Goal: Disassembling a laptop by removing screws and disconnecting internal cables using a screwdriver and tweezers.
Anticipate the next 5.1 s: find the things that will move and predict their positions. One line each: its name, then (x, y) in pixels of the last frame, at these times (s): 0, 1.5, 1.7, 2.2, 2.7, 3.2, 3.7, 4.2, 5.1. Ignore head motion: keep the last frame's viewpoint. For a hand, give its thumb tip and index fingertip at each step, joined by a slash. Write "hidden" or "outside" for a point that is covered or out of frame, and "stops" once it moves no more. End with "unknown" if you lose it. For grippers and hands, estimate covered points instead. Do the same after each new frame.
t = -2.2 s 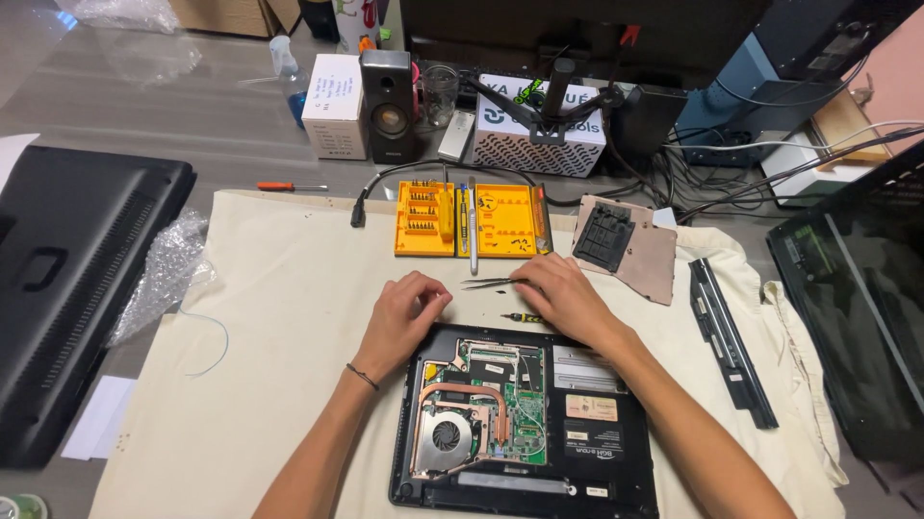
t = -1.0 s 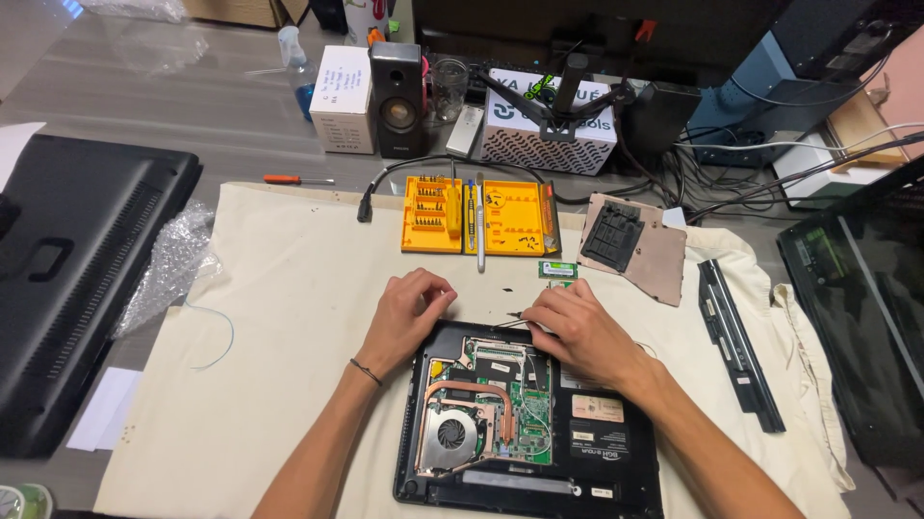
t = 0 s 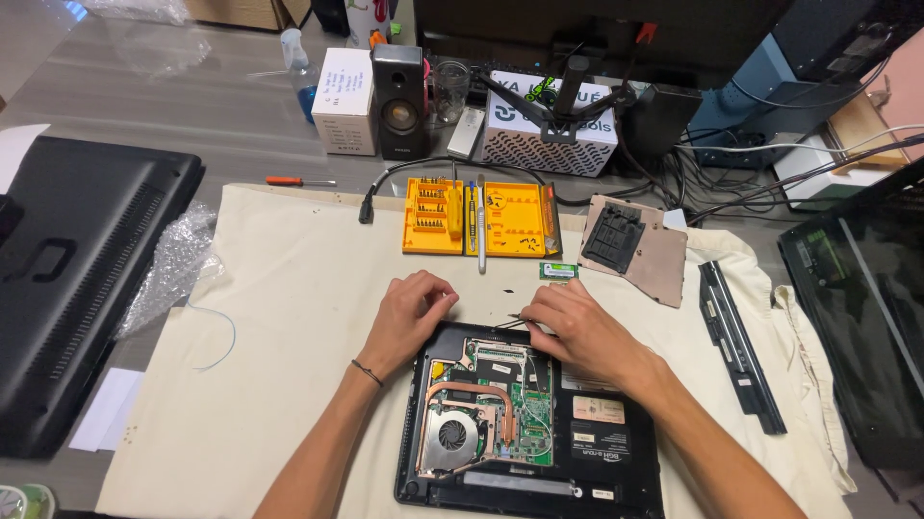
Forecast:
black metal tweezers: (520, 321) (546, 242) (543, 266) (551, 288) stops
black and yellow precision screwdriver: (515, 316) (515, 316) (515, 316) (559, 301) (686, 282) (681, 292) (683, 274) (690, 268) (622, 291)
left hand: (456, 299)/(452, 296) (456, 299)/(453, 296) (456, 300)/(453, 296) (465, 309)/(462, 305) (489, 325)/(492, 319) (517, 329)/(520, 322) (518, 330)/(520, 325) (518, 331)/(520, 326) (568, 334)/(577, 322)
right hand: (525, 325)/(529, 325) (555, 248)/(555, 243) (549, 271)/(549, 265) (563, 323)/(563, 319) (590, 317)/(590, 310) (569, 328)/(576, 326) (563, 315)/(587, 329) (561, 306)/(584, 333) (578, 354)/(584, 316)

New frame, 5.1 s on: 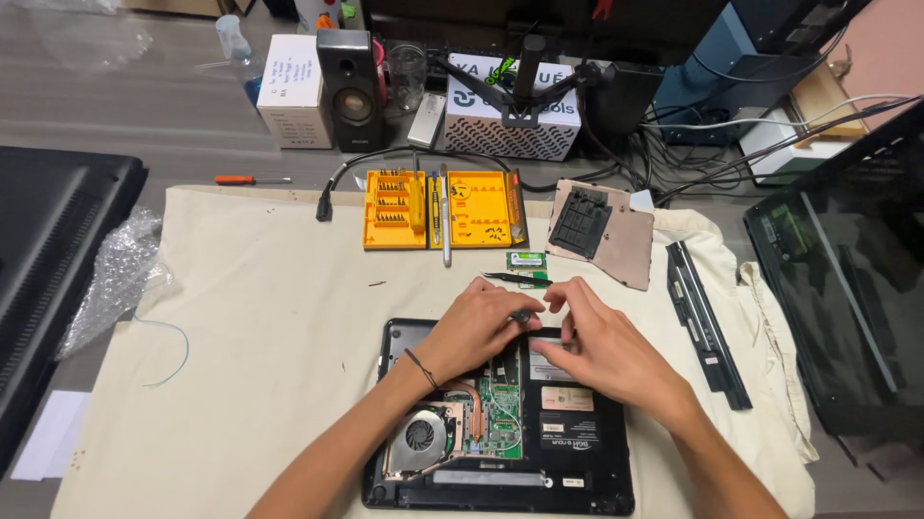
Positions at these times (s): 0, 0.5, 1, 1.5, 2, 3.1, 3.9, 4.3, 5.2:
black and yellow precision screwdriver: (520, 317) (539, 305) (547, 312) (547, 312) (549, 317) (539, 309) stops
left hand: (534, 326)/(543, 313) (547, 324)/(551, 311) (471, 304)/(480, 291) (460, 297)/(468, 295) stops
right hand: (543, 347)/(548, 307) (547, 310)/(547, 301) (559, 311)/(562, 308) (552, 302)/(558, 300) (544, 309)/(562, 306) (536, 320)/(554, 303) (537, 318)/(545, 303) (535, 316)/(547, 301) (543, 314)/(551, 302)

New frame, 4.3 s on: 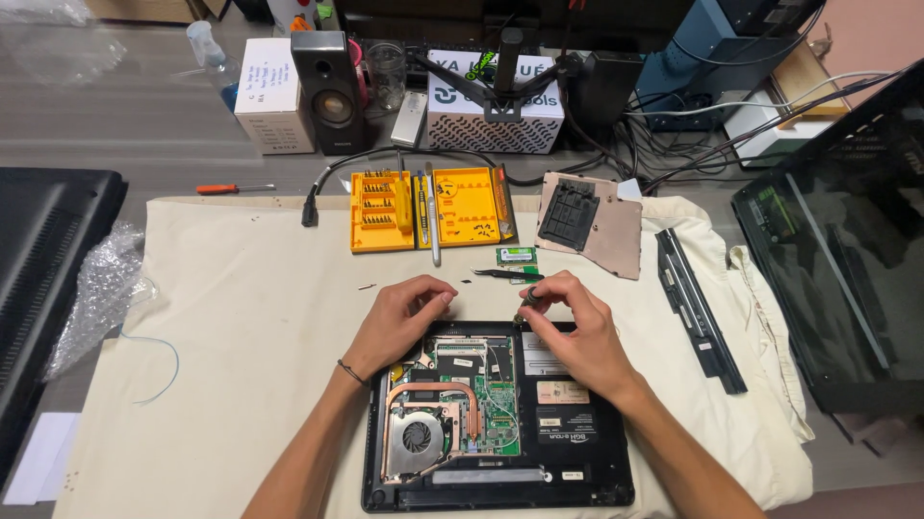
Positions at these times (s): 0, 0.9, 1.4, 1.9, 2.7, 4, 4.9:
right hand: (526, 311)/(536, 296) (533, 309)/(540, 297) (527, 312)/(534, 303) (528, 305)/(540, 295) (532, 309)/(533, 294) (525, 313)/(533, 303) (507, 327)/(510, 299)

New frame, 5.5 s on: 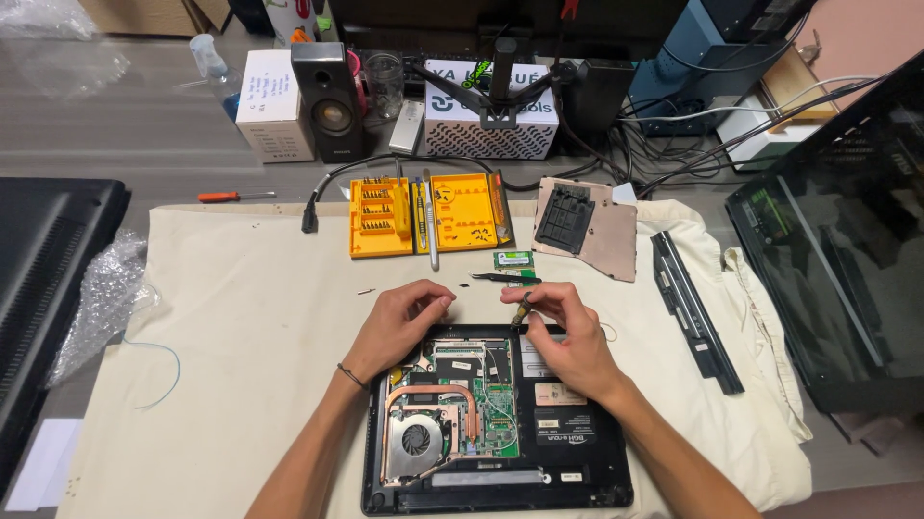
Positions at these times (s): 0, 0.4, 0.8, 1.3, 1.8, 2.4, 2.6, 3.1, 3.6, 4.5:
black and yellow precision screwdriver: (521, 310) (525, 308) (525, 308) (526, 307) (521, 311) (524, 312) (528, 309) (527, 307) (536, 292) (522, 304)
right hand: (530, 316)/(527, 303) (515, 318)/(534, 304) (523, 312)/(532, 302) (517, 318)/(537, 307) (521, 320)/(526, 304) (522, 318)/(530, 307) (522, 309)/(536, 301) (528, 307)/(534, 296) (544, 296)/(561, 276) (524, 285)/(516, 274)

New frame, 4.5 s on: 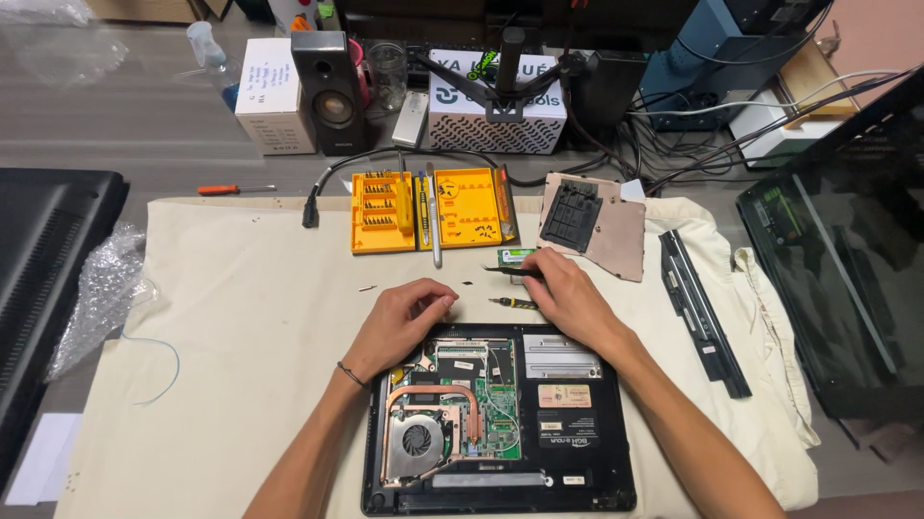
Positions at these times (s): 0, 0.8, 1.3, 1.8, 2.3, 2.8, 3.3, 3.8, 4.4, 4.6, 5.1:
black metal tweezers: (517, 271) (547, 317) (546, 319) (545, 320) (545, 318) (546, 316) (545, 318) (545, 317) (538, 247) (527, 227) (540, 288)
right hand: (529, 283)/(521, 272) (559, 319)/(553, 315) (552, 321)/(553, 321) (548, 322)/(555, 323) (546, 322)/(558, 325) (549, 316)/(561, 323) (545, 321)/(559, 326) (545, 318)/(558, 323) (540, 251)/(539, 249) (530, 234)/(529, 230) (543, 292)/(542, 285)

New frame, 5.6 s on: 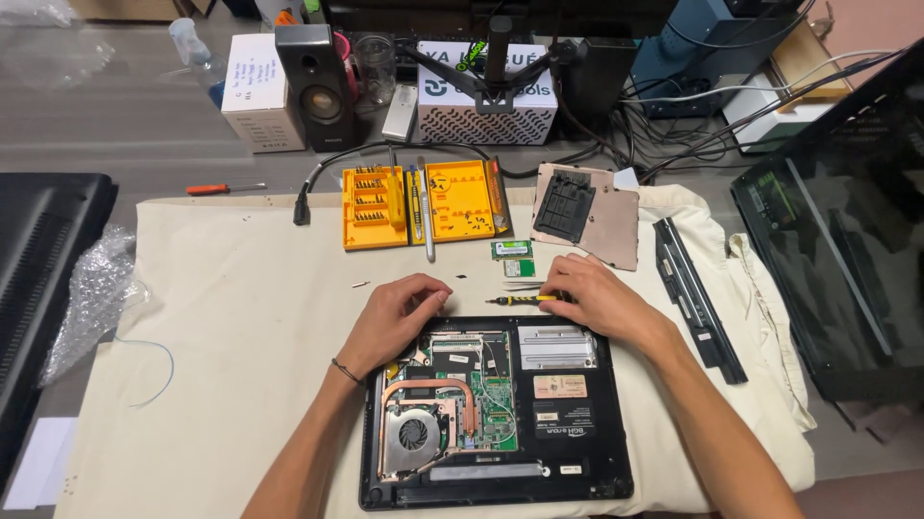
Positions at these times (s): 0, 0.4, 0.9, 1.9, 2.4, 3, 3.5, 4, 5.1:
black and yellow precision screwdriver: (527, 298) (634, 292) (649, 308) (629, 304) (631, 297) (644, 296) stops
right hand: (543, 307)/(546, 301) (630, 275)/(631, 281) (634, 304)/(645, 303) (616, 318)/(608, 300) (620, 304)/(616, 272) (625, 308)/(641, 293) (625, 300)/(627, 284) (627, 301)/(618, 278) (626, 297)/(613, 275)

